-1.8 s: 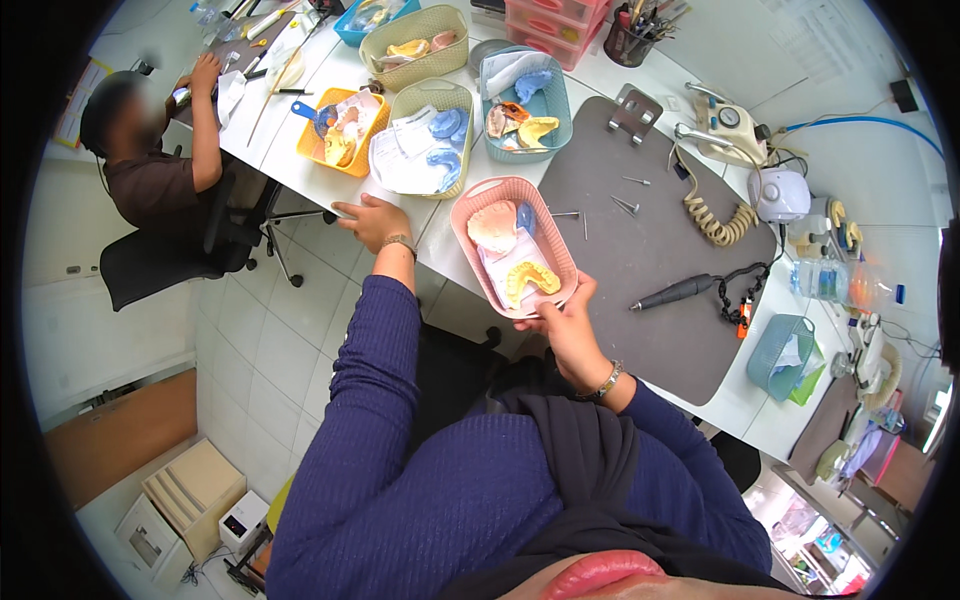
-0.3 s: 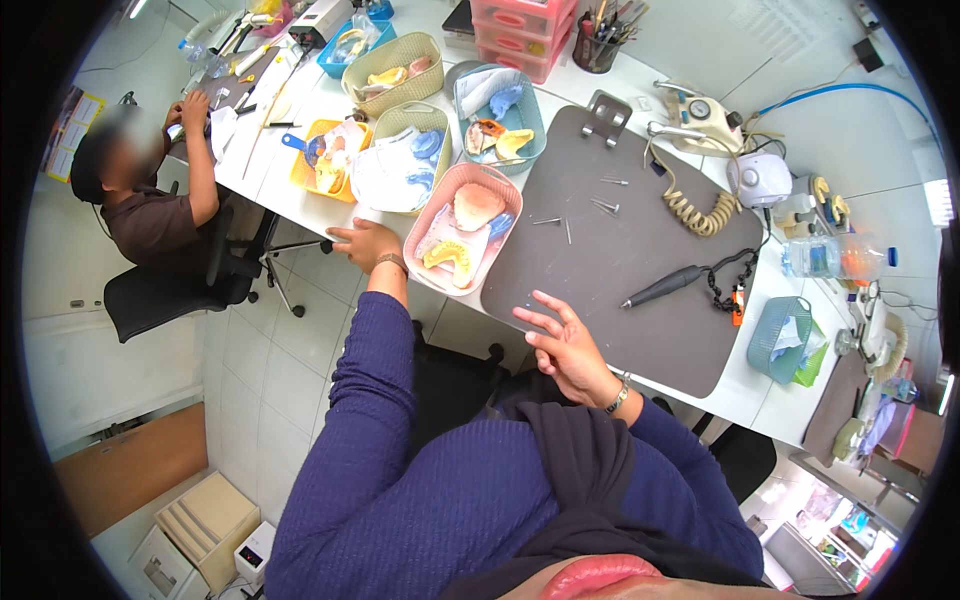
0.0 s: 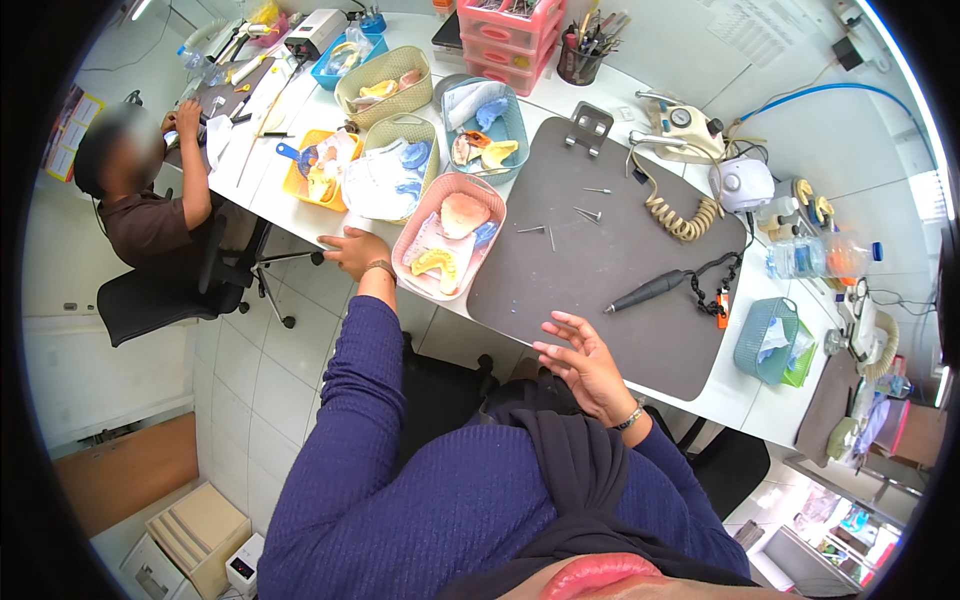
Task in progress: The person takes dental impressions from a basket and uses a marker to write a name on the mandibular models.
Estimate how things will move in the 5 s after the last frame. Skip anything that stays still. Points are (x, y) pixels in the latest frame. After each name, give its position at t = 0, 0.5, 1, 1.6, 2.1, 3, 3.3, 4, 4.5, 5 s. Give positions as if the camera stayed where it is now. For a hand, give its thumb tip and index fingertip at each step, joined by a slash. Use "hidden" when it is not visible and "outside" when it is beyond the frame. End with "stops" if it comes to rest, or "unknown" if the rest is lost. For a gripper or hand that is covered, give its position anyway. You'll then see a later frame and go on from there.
white printed paper slip: (375, 180) (375, 180) (375, 180) (375, 180) (375, 180) (375, 180) (375, 180) (375, 180) (390, 156) (385, 171)
left hand: (347, 231)/(317, 241) (346, 230)/(318, 242) (343, 231)/(315, 242) (309, 165)/(288, 154) (326, 119)/(326, 110) (359, 108)/(370, 97) (362, 115)/(367, 100) (362, 173)/(372, 153) (392, 192)/(406, 170) (406, 188)/(415, 179)
right hand: (550, 353)/(555, 314) (603, 340)/(600, 312) (540, 399)/(513, 368) (446, 316)/(436, 278) (420, 287)/(427, 254) (421, 275)/(434, 232) (420, 276)/(433, 233) (416, 283)/(431, 240) (419, 298)/(437, 255) (426, 297)/(446, 256)

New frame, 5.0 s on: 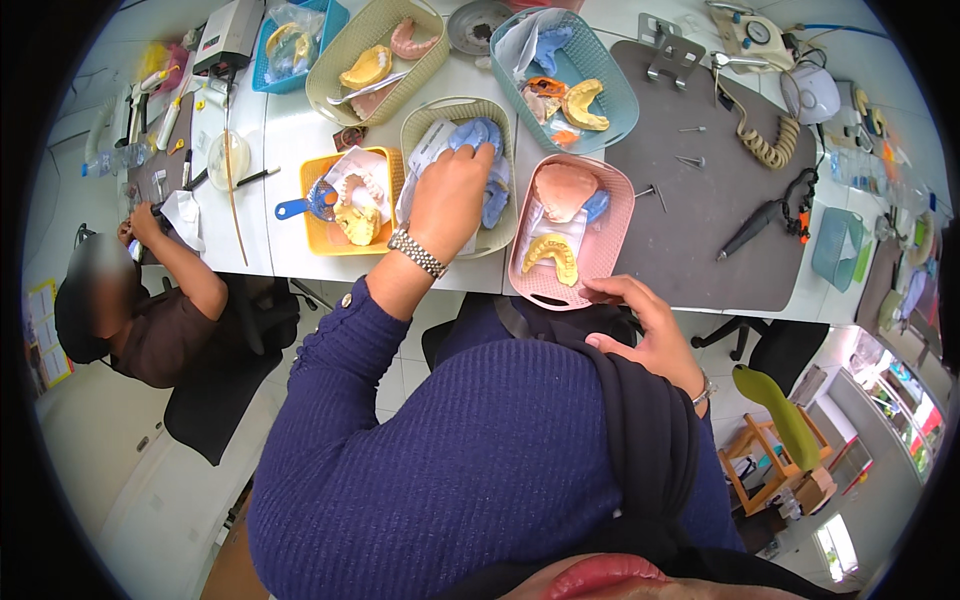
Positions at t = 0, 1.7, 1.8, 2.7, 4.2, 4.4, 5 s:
pale green plastic basket: (458, 172) (451, 141) (451, 141) (446, 128) stops
left hand: (472, 181)/(480, 167) (495, 174)/(493, 156) (495, 173)/(493, 155) (391, 228)/(331, 253) (834, 283)/(847, 274) (837, 245)/(851, 237) (813, 219)/(829, 210)
right hand: (588, 341)/(589, 285) (597, 283)/(602, 229) (595, 283)/(601, 228) (580, 271)/(583, 220) (792, 378)/(796, 367) (812, 363)/(814, 352) (823, 343)/(821, 333)

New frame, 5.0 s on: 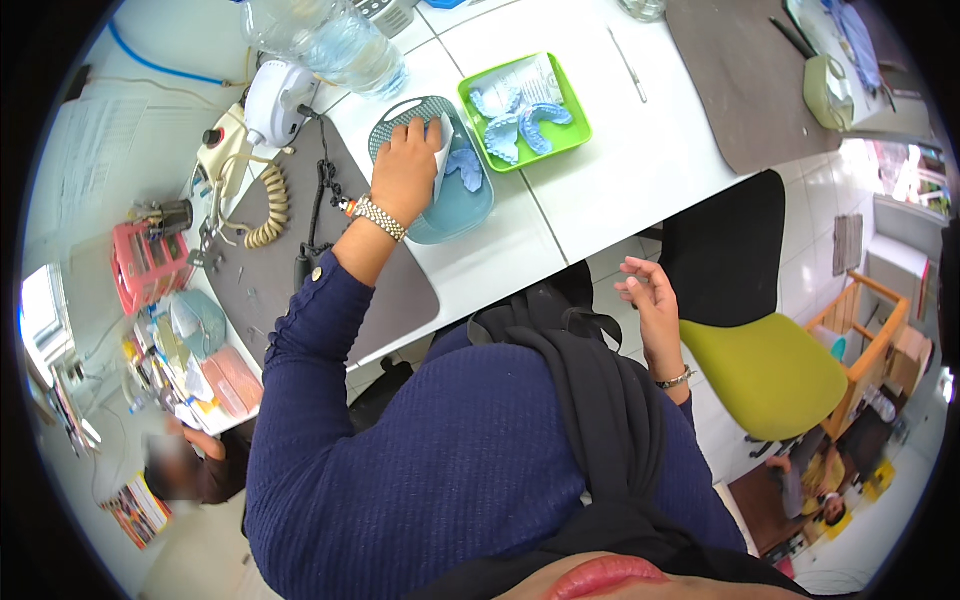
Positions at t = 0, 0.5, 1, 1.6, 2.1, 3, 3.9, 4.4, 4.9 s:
teal plastic basket: (435, 171) (435, 171) (435, 171) (435, 171) (435, 171) (435, 171) (435, 171) (435, 171) (427, 197)
blue dental model: (403, 160) (391, 152) (608, 199) (682, 205) (688, 219) (690, 262) (608, 453) (685, 377) (659, 320)
white handwritten paper note: (444, 151) (444, 151) (444, 151) (444, 151) (444, 151) (444, 151) (444, 151) (444, 151) (425, 186)
left hand: (420, 168)/(432, 127) (427, 179)/(370, 109) (662, 271)/(553, 132) (707, 263)/(710, 150) (714, 284)/(702, 150) (693, 301)/(674, 242) (578, 437)/(555, 395) (525, 207)/(426, 205) (491, 214)/(425, 245)
right hand: (629, 280)/(628, 262) (681, 236)/(672, 218) (683, 223)/(659, 166) (723, 210)/(668, 187) (706, 221)/(679, 210) (723, 277)/(720, 219) (620, 458)/(615, 440) (693, 387)/(692, 369) (671, 329)/(669, 308)

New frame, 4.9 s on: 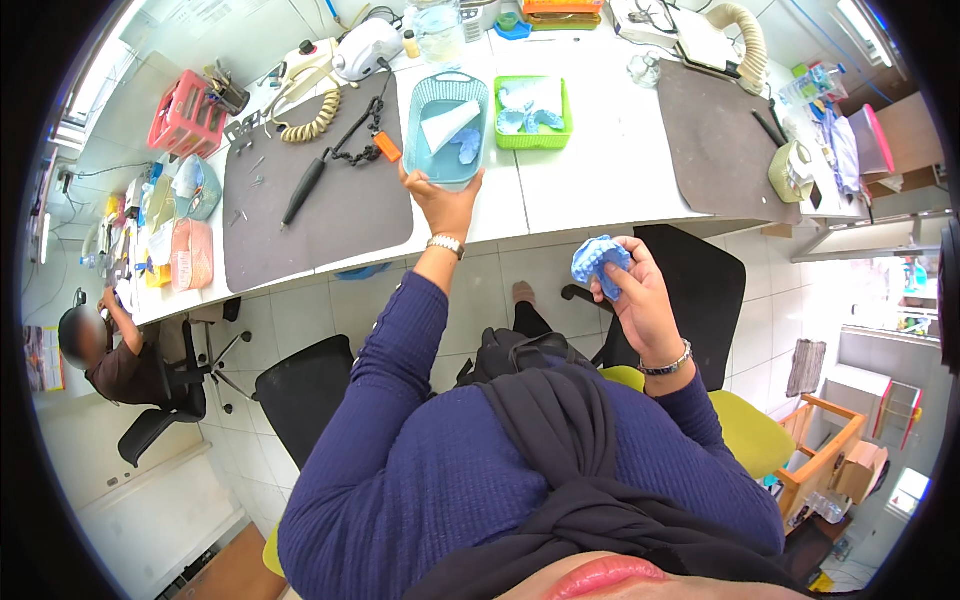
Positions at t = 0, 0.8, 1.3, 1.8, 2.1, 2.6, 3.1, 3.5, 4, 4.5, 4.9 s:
teal plastic basket: (447, 130) (602, 445) (654, 550) outside outside outside outside outside outside outside outside
blue dental model: (600, 262) (741, 461) (806, 516) (790, 548) (767, 559) (754, 574) (742, 593) (741, 597) (743, 594) (748, 592) (750, 587)
white handwritten paper note: (449, 124) (617, 434) (664, 537) (652, 593) outside outside outside outside outside outside outside
left hand: (484, 175)/(426, 173) (564, 471)/(524, 442) (616, 563)/(590, 557) outside outside outside outside outside outside outside outside
right hand: (610, 265)/(610, 249) (744, 468)/(761, 455) (803, 520)/(809, 509) (788, 548)/(792, 544) (772, 548)/(771, 546) (752, 570)/(749, 567) (744, 590)/(743, 586) (740, 595)/(740, 592) (742, 592)/(742, 590) (746, 590)/(746, 588) (748, 585)/(750, 583)

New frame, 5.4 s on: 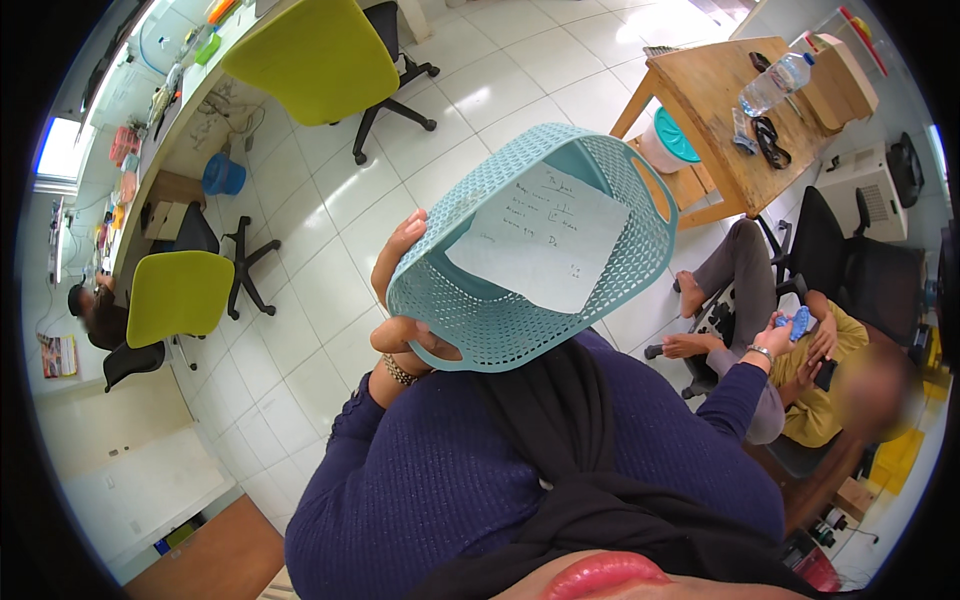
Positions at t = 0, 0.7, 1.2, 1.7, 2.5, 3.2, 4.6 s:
teal plastic basket: (531, 247) (566, 254) (561, 258) (522, 271) (345, 203) (196, 177) (163, 105)
blue dental model: (798, 322) (800, 303) (696, 346) (618, 302) (476, 153) (275, 132) (181, 136)
white handwritten paper note: (543, 237) (577, 239) (564, 240) (540, 217) (362, 199) (204, 174) (167, 98)
left hand: (434, 350)/(405, 242) (475, 332)/(437, 235) (558, 317)/(477, 314) (532, 330)/(440, 330) (405, 274)/(306, 248) (236, 221)/(180, 213) (172, 122)/(153, 128)
right hand: (798, 319)/(797, 312) (796, 301)/(798, 297) (693, 330)/(701, 303) (637, 301)/(633, 286) (439, 140)/(437, 114) (236, 128)/(219, 112) (165, 120)/(163, 118)

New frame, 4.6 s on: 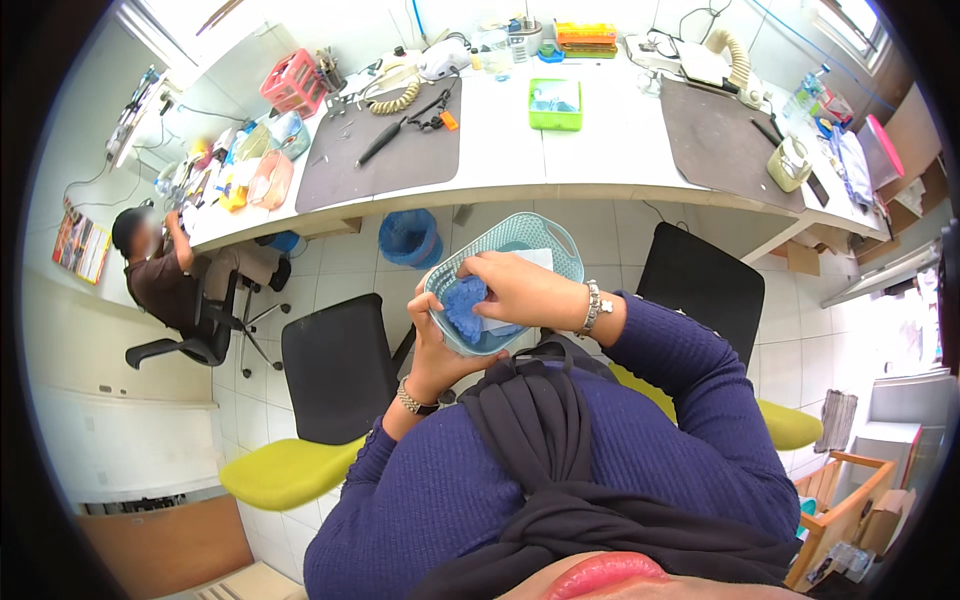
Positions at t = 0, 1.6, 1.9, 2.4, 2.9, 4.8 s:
teal plastic basket: (502, 280) (491, 97) stops
blue dental model: (463, 304) (486, 108) stops
white handwritten paper note: (521, 270) (499, 94) stops
light blue mandibular model: hidden (566, 117) (585, 82) (577, 68) (561, 85) hidden
left hand: (507, 355)/(440, 301) (505, 138)/(458, 117) (496, 101)/(466, 78) (559, 78)/(554, 62) (558, 92)/(558, 95) (406, 285)/(380, 237)
right hand: (480, 308)/(469, 281) (578, 114)/(570, 109) (578, 85)/(576, 71) (570, 69)/(569, 60) (565, 85)/(573, 83) (377, 197)/(356, 227)

